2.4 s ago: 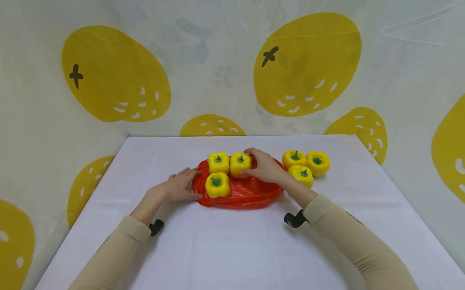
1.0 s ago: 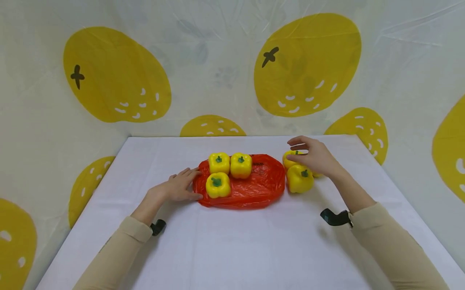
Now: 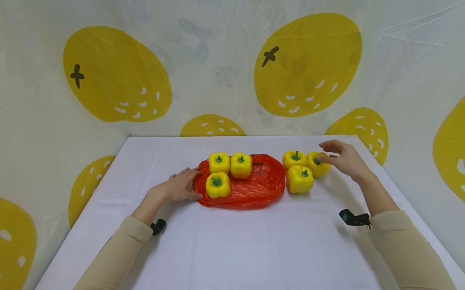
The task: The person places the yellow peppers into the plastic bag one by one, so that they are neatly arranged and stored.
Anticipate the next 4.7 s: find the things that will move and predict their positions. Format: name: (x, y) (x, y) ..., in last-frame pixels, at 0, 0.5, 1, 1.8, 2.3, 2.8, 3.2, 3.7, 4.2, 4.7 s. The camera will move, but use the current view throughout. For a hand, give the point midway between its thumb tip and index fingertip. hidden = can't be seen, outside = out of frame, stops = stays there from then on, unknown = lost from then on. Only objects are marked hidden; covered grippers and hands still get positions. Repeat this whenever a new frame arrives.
yellow bell pepper: (318, 164) (318, 164) (318, 164) (319, 164) (322, 159) (321, 152) (315, 146) (303, 147) (288, 153) (274, 164)
right hand: (324, 152) (322, 160) (321, 162) (327, 162) (329, 157) (328, 149) (323, 143) (312, 145) (295, 152) (280, 163)

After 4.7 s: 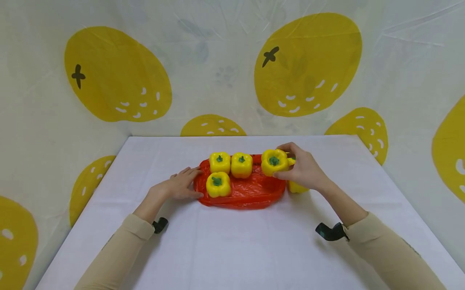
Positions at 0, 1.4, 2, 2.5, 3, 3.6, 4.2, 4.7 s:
yellow bell pepper: (275, 163) (250, 182) (245, 185) stops
right hand: (281, 162) (257, 182) (251, 185) (248, 184) (257, 181) (283, 170) (307, 164) (309, 171)

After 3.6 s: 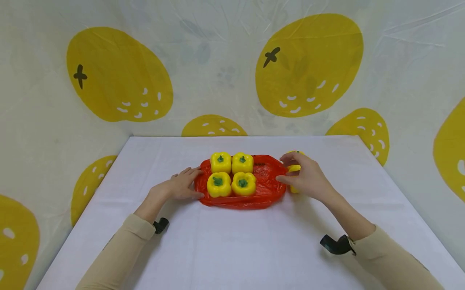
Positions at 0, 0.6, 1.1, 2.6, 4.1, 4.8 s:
yellow bell pepper: (294, 179) (294, 179) (294, 179) (302, 175) (277, 166) (269, 165)
right hand: (284, 170) (308, 164) (309, 171) (311, 172) (285, 164) (277, 163)

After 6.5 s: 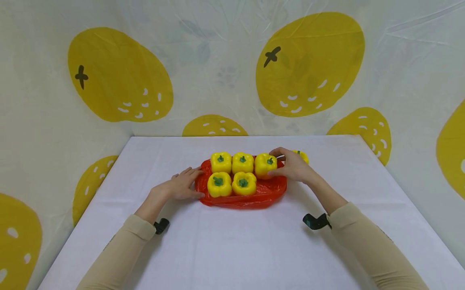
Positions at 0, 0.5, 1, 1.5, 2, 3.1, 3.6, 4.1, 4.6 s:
right hand: (274, 164) (273, 164) (282, 159) (298, 153) (303, 153) (298, 159) stops

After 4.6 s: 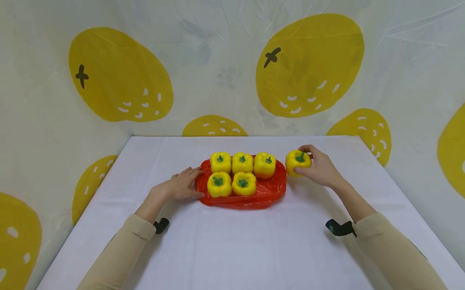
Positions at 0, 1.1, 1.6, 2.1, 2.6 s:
yellow bell pepper: (298, 163) (284, 170) (276, 175) (269, 182) hidden
right hand: (302, 160) (287, 168) (278, 174) (271, 181) unknown

